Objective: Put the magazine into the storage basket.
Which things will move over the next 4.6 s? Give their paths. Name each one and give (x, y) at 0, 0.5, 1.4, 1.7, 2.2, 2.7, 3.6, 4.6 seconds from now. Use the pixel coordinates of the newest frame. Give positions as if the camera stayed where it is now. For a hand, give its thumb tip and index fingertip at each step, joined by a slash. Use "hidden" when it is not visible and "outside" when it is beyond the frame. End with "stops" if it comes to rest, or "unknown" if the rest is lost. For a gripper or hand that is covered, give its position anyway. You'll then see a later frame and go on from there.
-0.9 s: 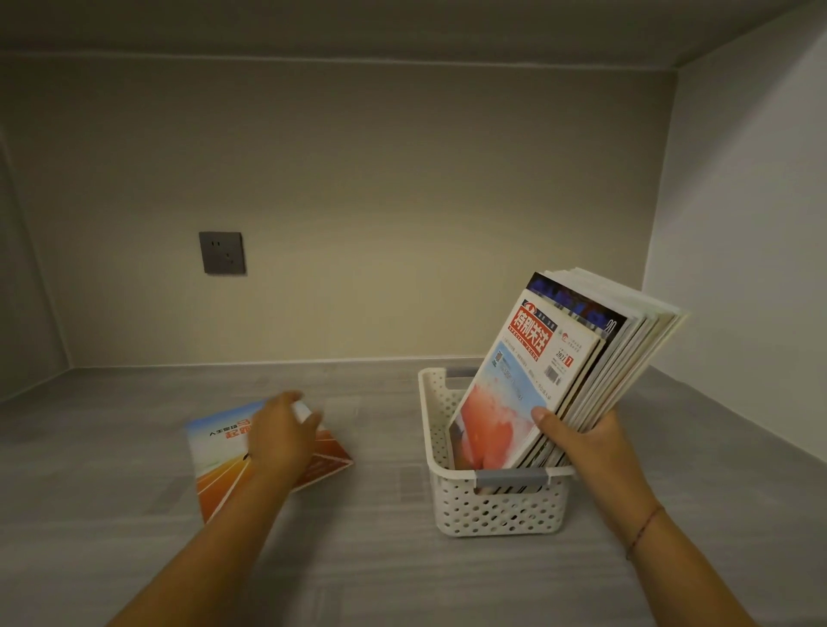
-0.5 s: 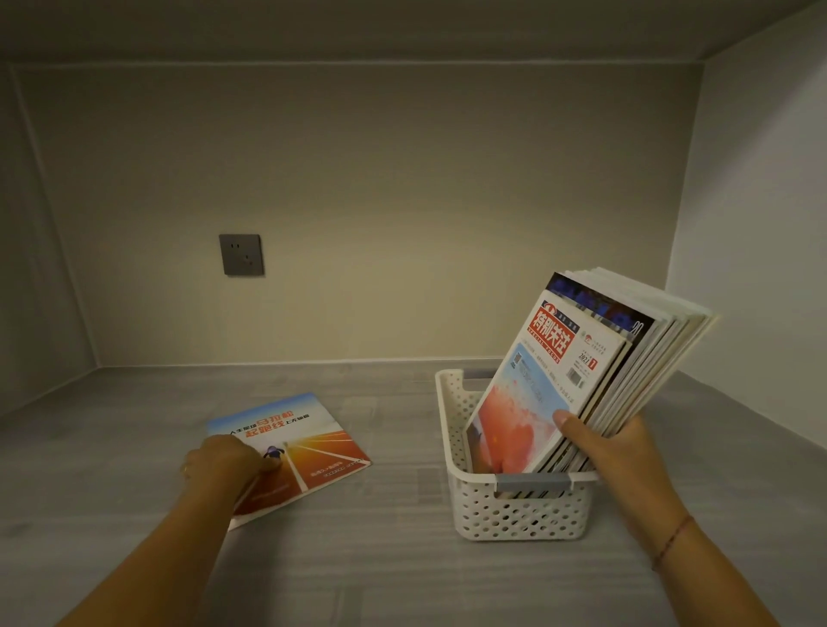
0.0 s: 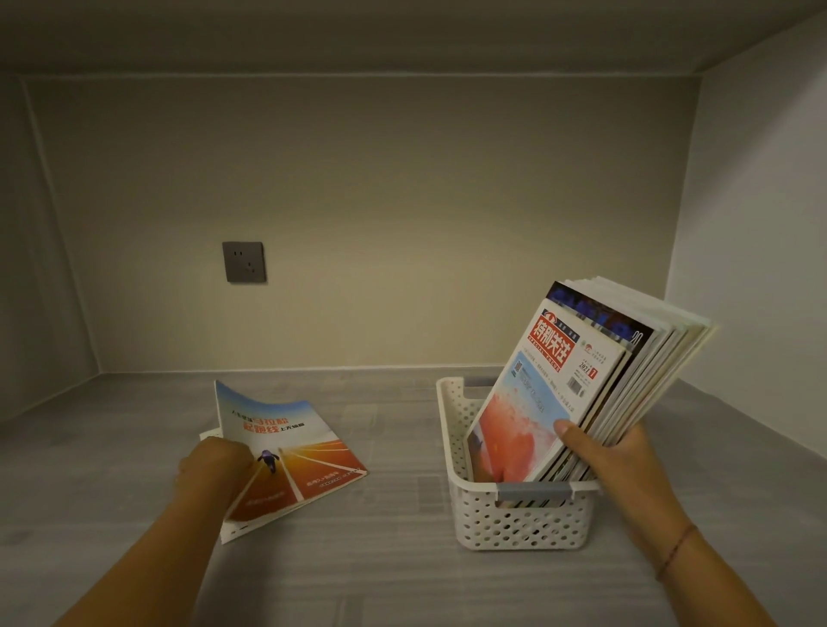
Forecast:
magazine with pink front and blue-orange back: (282, 459) (273, 466) (376, 330) (502, 307) (541, 378) (537, 389) (542, 397) (700, 378)
white perforated storage basket: (517, 498) (517, 498) (517, 498) (517, 498) (517, 498) (517, 498) (521, 495) (671, 463)
stack of magazines: (592, 383) (590, 382) (590, 381) (594, 381) (611, 377) (612, 377) (621, 376) (789, 368)
left hand: (242, 461)/(229, 466) (238, 474)/(216, 467) (365, 343)/(362, 342) (447, 337)/(440, 331) (540, 419)/(545, 382) (558, 453)/(538, 394) (466, 424)/(503, 443) (620, 400)/(643, 413)
right hand: (556, 422)/(579, 399) (557, 422)/(574, 396) (557, 423)/(577, 395) (556, 425)/(575, 392) (559, 424)/(576, 386) (560, 427)/(579, 379) (551, 440)/(608, 392) (719, 413)/(773, 375)

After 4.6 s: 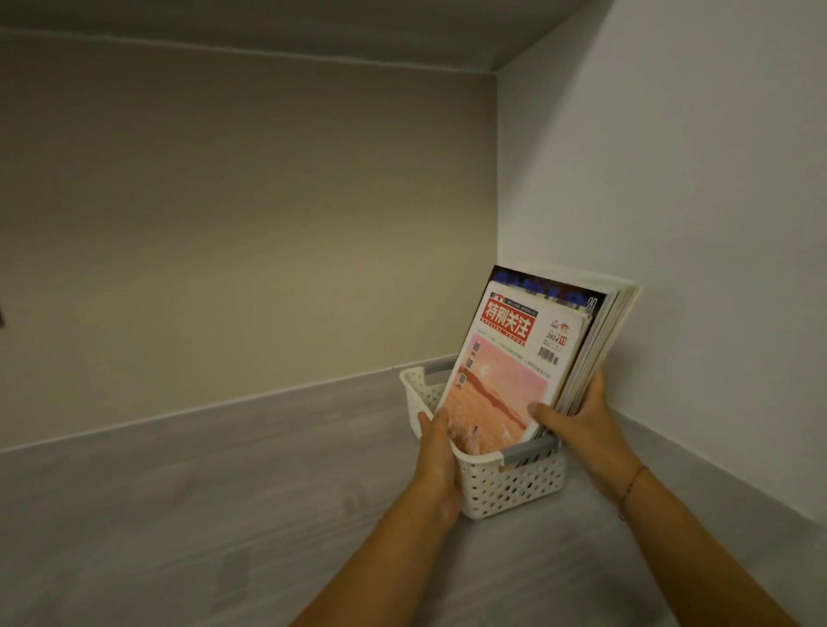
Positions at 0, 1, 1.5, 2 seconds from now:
magazine with pink front and blue-orange back: (508, 370) (607, 346) stops
white perforated storage basket: (488, 465) (590, 428) (600, 425) (599, 421)
stack of magazines: (572, 349) (672, 320) (676, 318) (677, 314)
left hand: (447, 403)/(473, 410) (549, 379)/(526, 385) (560, 375)/(530, 383) (549, 380)/(518, 383)
right hand: (526, 402)/(564, 357) (646, 372)/(678, 357) (648, 381)/(668, 367) (645, 391)/(706, 382)

